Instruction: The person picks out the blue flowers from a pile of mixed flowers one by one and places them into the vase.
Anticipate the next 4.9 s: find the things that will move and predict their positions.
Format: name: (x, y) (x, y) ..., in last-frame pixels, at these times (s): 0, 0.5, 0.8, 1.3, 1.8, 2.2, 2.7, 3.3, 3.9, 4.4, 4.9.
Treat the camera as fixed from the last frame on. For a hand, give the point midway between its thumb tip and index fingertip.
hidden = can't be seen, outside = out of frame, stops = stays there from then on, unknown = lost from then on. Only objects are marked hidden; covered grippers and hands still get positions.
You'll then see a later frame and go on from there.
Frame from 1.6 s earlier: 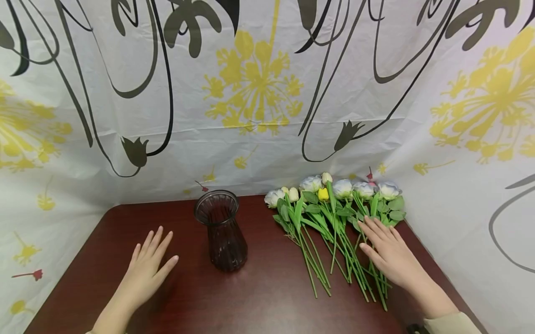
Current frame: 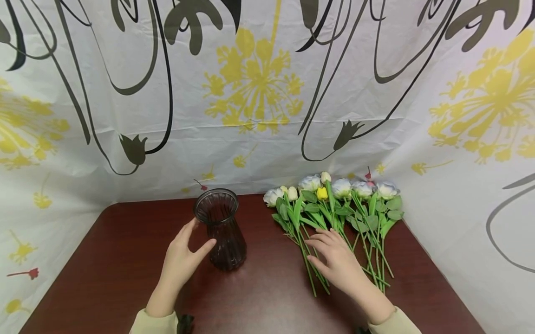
pale blue rose: (291, 230) (291, 230) (291, 230) (291, 230) (291, 230) (291, 230) (291, 231) (289, 233) (291, 231) (295, 223) (299, 216)
left hand: (211, 228) (217, 228) (221, 226) stops
right hand: (311, 251) (314, 255) (316, 259) (315, 263) (317, 266) (318, 269) (318, 276) (318, 275) (321, 269) (322, 261) (321, 256)

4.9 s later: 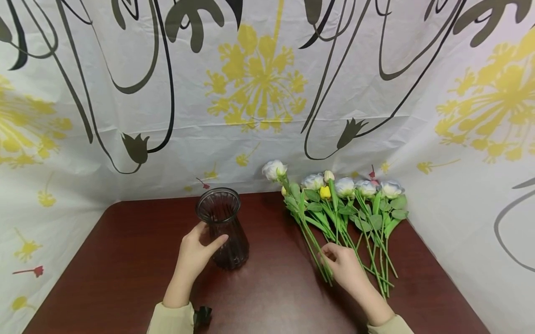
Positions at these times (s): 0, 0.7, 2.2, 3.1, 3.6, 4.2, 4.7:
pale blue rose: (302, 215) (312, 201) (315, 179) (300, 185) (280, 198) (252, 208) (243, 216)
left hand: (227, 226) (227, 226) (226, 226) (202, 215) (202, 214) (238, 221) (251, 228)
right hand: (324, 256) (330, 244) (334, 229) (325, 241) (313, 251) (299, 265) (292, 270)

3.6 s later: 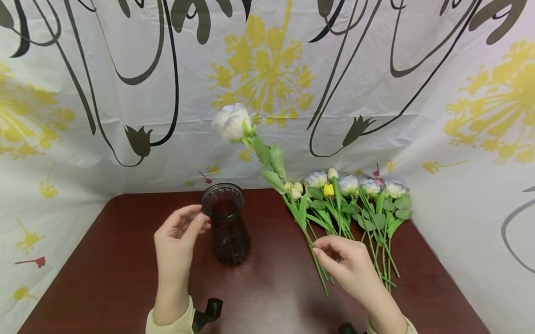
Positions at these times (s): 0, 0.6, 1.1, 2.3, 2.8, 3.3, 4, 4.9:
pale blue rose: (285, 197) (257, 206) (247, 214) (239, 216) (222, 211) (195, 207) (165, 205) (140, 208)
left hand: (206, 211) (243, 219) (256, 226) (250, 225) (235, 218) (209, 212) (185, 208) (163, 209)
right hand: (318, 251) (304, 265) (296, 270) (287, 266) (289, 257) (301, 237) (282, 235) (260, 237)

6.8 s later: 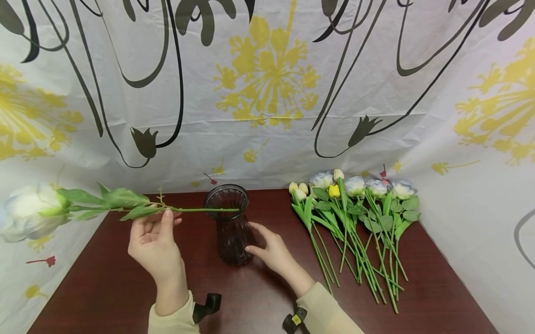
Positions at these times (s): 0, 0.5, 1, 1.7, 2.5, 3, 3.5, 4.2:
pale blue rose: (147, 207) (156, 206) (163, 204) (176, 203) (192, 199) (195, 199) (207, 203) (213, 205)
left hand: (170, 207) (175, 206) (185, 207) (199, 207) (212, 209) (215, 211) (213, 209) (218, 213)

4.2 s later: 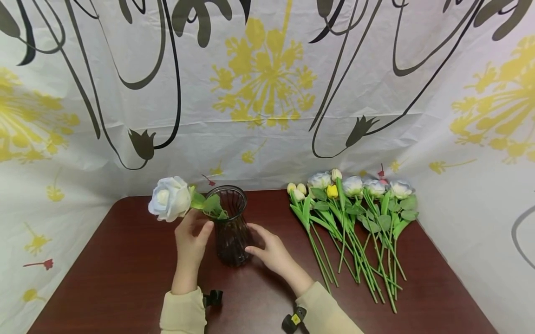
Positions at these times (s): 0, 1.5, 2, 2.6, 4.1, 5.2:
left hand: (216, 215) (231, 223) stops
right hand: (251, 236) (254, 237) (259, 240) (278, 229) (342, 215) (381, 236)

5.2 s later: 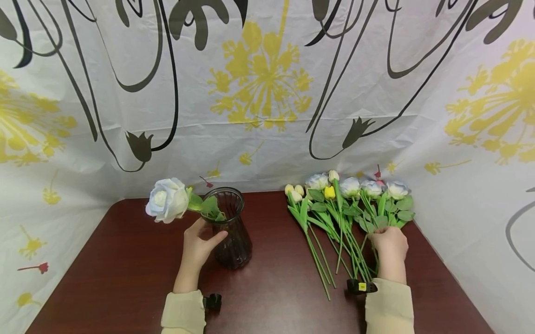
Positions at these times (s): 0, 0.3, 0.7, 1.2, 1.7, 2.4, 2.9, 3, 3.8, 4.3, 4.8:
pale blue rose: (364, 225) (364, 225) (364, 225) (364, 225) (366, 223) (368, 218) (367, 211) (367, 210) (366, 201) (364, 197) (363, 194)
right hand: (378, 237) (380, 244) (378, 250) (377, 248) (378, 244) (378, 237) (378, 230) (378, 229) (372, 221) (370, 217) (369, 214)

